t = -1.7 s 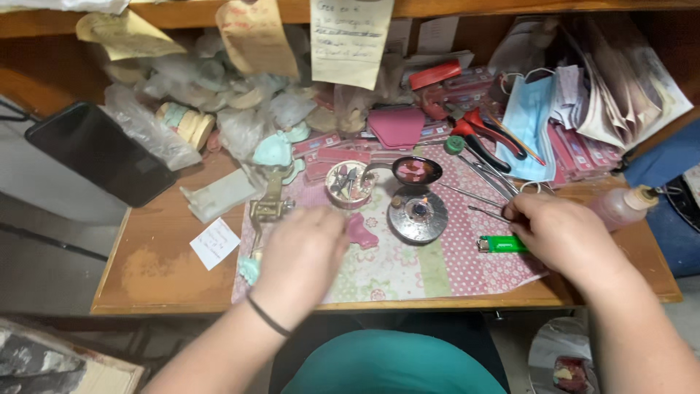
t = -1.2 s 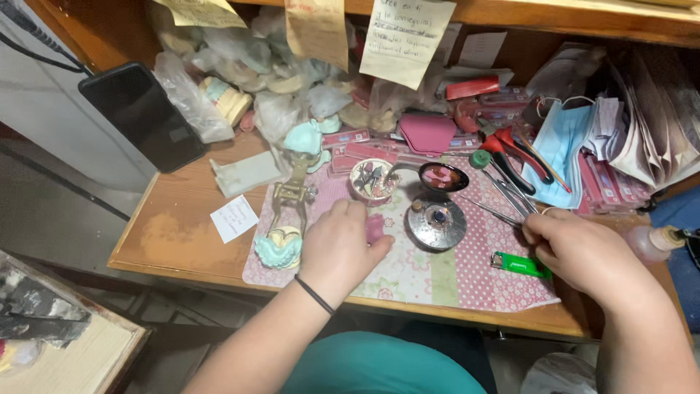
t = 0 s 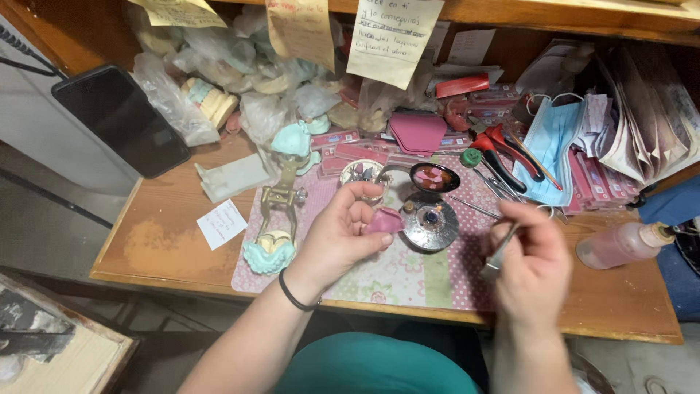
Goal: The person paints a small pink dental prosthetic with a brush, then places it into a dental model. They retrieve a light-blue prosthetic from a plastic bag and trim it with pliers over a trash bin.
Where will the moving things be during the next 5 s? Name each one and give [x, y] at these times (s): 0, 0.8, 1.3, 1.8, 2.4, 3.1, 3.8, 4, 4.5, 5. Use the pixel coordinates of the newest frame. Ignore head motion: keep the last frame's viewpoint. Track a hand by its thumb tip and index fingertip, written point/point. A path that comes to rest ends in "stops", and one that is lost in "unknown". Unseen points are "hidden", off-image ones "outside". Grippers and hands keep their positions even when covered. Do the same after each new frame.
pink wax denture with teeth: [384, 222] [383, 240] [391, 232] [385, 237] [383, 233] [377, 227] [376, 229] [375, 228] [371, 232] [390, 238]
metal wax carving tool: [503, 244] [488, 243] stops
left hand: [391, 239]/[381, 195] [394, 256]/[388, 237] [390, 248]/[397, 240] [396, 249]/[386, 242] [392, 250]/[381, 240] [387, 240]/[379, 233] [380, 246]/[383, 228] [383, 244]/[368, 241] [374, 229]/[377, 228] [389, 251]/[393, 242]
right hand: [497, 226]/[501, 208] [480, 230]/[467, 229] [483, 234]/[477, 228] stops

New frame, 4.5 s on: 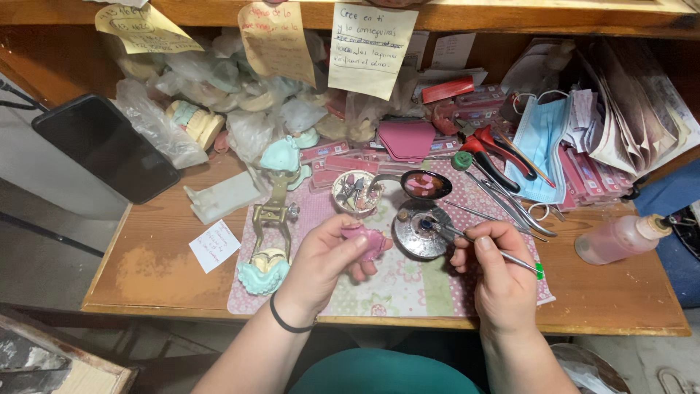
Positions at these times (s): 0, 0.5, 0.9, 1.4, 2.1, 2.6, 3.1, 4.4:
pink wax denture with teeth: [365, 243] [384, 248] stops
metal wax carving tool: [485, 246] [484, 245] [484, 245] [483, 246] [482, 246] [481, 247] [481, 247] [463, 271]
left hand: [368, 239]/[371, 238] [384, 261]/[388, 251] [387, 260]/[395, 247] [388, 260]/[397, 245] [379, 264]/[395, 248] [378, 262]/[394, 248] [383, 260]/[393, 249] [386, 261]/[393, 250]
right hand: [480, 237]/[473, 236] [480, 237]/[473, 236] [482, 238]/[472, 235] [481, 237]/[472, 235] [481, 238]/[471, 236] [480, 238]/[471, 237] [479, 238]/[470, 237] [468, 274]/[450, 264]

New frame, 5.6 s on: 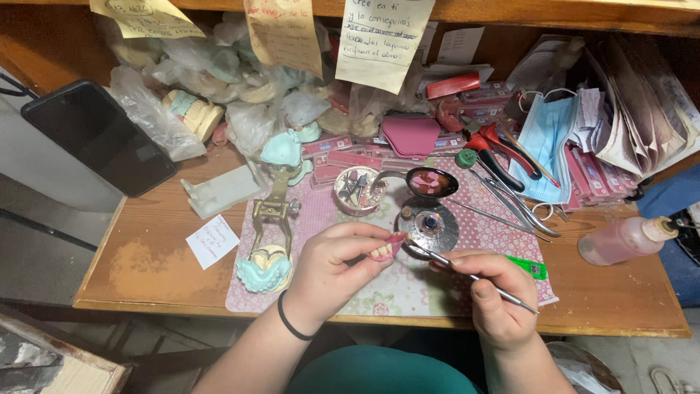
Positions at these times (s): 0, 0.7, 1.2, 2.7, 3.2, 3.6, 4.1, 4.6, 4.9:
metal wax carving tool: [470, 275] [470, 278] [465, 284] [485, 246] stops
left hand: [388, 256]/[394, 247] [390, 255]/[393, 249] [381, 252]/[384, 249] [377, 244]/[377, 216] [375, 246]/[384, 236] [387, 261]/[387, 228] [373, 257]/[385, 239] [384, 250]/[384, 240] [385, 253]/[382, 246]
right hand: [480, 284]/[459, 266] [471, 287]/[452, 270] [473, 296]/[447, 274] [481, 237]/[463, 231] [481, 238]/[466, 233] stops

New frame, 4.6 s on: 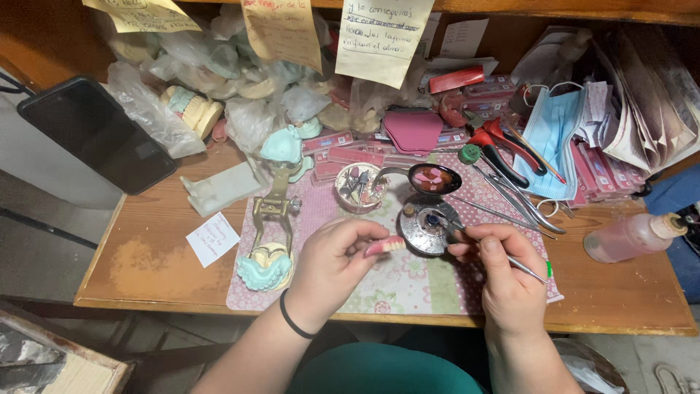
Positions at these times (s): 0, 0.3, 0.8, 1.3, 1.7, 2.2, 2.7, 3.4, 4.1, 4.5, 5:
pink wax denture with teeth: [385, 246] [387, 254] [382, 253] [381, 255] [380, 255] [381, 257] [382, 260] [381, 257] [384, 255] stops
metal wax carving tool: [488, 247] [487, 248] [455, 296] [447, 299] [444, 293] [448, 291] [452, 290] [461, 290] [444, 299] [438, 301] [433, 302]
left hand: [385, 247]/[384, 237] [386, 250]/[383, 243] [377, 240]/[368, 248] [368, 242]/[369, 250] [372, 239]/[371, 248] [362, 243]/[368, 253] [371, 242]/[372, 254] [363, 242]/[365, 253] [387, 249]/[371, 254] [383, 245]/[370, 252] [379, 250]/[374, 253]
right hand: [487, 236]/[472, 234] [485, 237]/[471, 233] [457, 310]/[432, 284] [443, 313]/[421, 286] [444, 306]/[423, 283] [450, 310]/[430, 281] [454, 303]/[433, 277] [465, 304]/[443, 273] [436, 318]/[421, 290] [433, 320]/[418, 292] [424, 323]/[408, 294]

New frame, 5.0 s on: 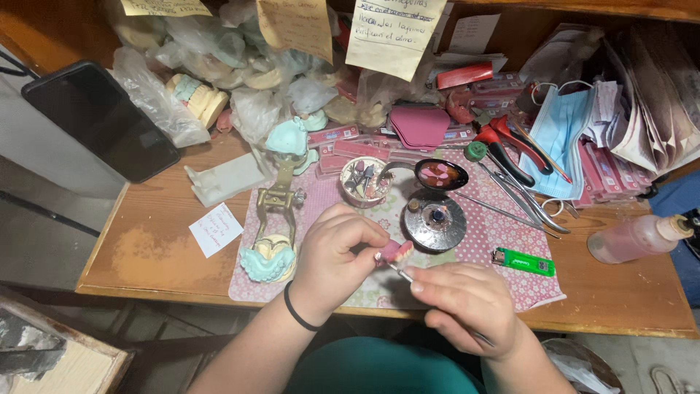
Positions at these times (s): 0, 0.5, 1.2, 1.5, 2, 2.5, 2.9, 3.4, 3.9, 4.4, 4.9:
pink wax denture with teeth: [395, 252] [393, 250] [393, 253] [395, 248] [377, 231] [379, 235] [386, 240] [385, 238] stops
metal wax carving tool: [440, 299] [440, 302] [486, 269] [483, 272] [465, 275] [439, 262] [478, 266] [495, 240] stops
left hand: [385, 245]/[381, 249] [382, 243]/[381, 245] [374, 235]/[396, 235] [385, 240]/[395, 231] [382, 233]/[374, 214] [384, 238]/[382, 211] [388, 243]/[394, 221] [387, 237]/[390, 216] [383, 235]/[392, 217] [378, 235]/[385, 213] [380, 234]/[387, 213]
right hand: [431, 319]/[414, 290] [436, 323]/[417, 293] [486, 281]/[477, 257] [484, 283]/[473, 258] [459, 300]/[447, 282] [395, 265]/[431, 262] [455, 257]/[450, 243] [494, 237]/[486, 230] [504, 237]/[489, 230] stops

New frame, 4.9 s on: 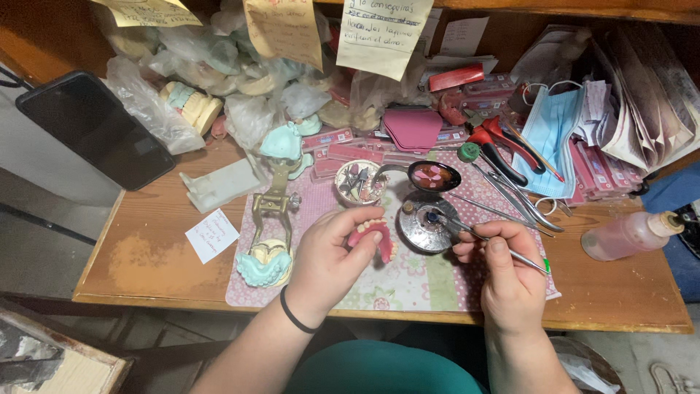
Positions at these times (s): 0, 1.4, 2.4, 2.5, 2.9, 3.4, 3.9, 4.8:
pink wax denture with teeth: [374, 238] [387, 252] [392, 257] [391, 256] [390, 258] [386, 252] [385, 253] [383, 248]
metal wax carving tool: [488, 242] [466, 271] [469, 273] [467, 275] [470, 275] [477, 272] [475, 279] [477, 283]
left hand: [374, 237]/[381, 216] [381, 242]/[394, 235] [389, 246]/[401, 233] [388, 246]/[400, 233] [388, 247]/[400, 234] [372, 252]/[390, 240] [369, 259]/[382, 247] [369, 255]/[374, 243]
right hand: [494, 238]/[482, 233] [477, 272]/[459, 266] [480, 276]/[467, 269] [477, 278]/[463, 272] [481, 277]/[465, 269] [493, 269]/[468, 265] [490, 285]/[463, 273] [487, 290]/[459, 273]

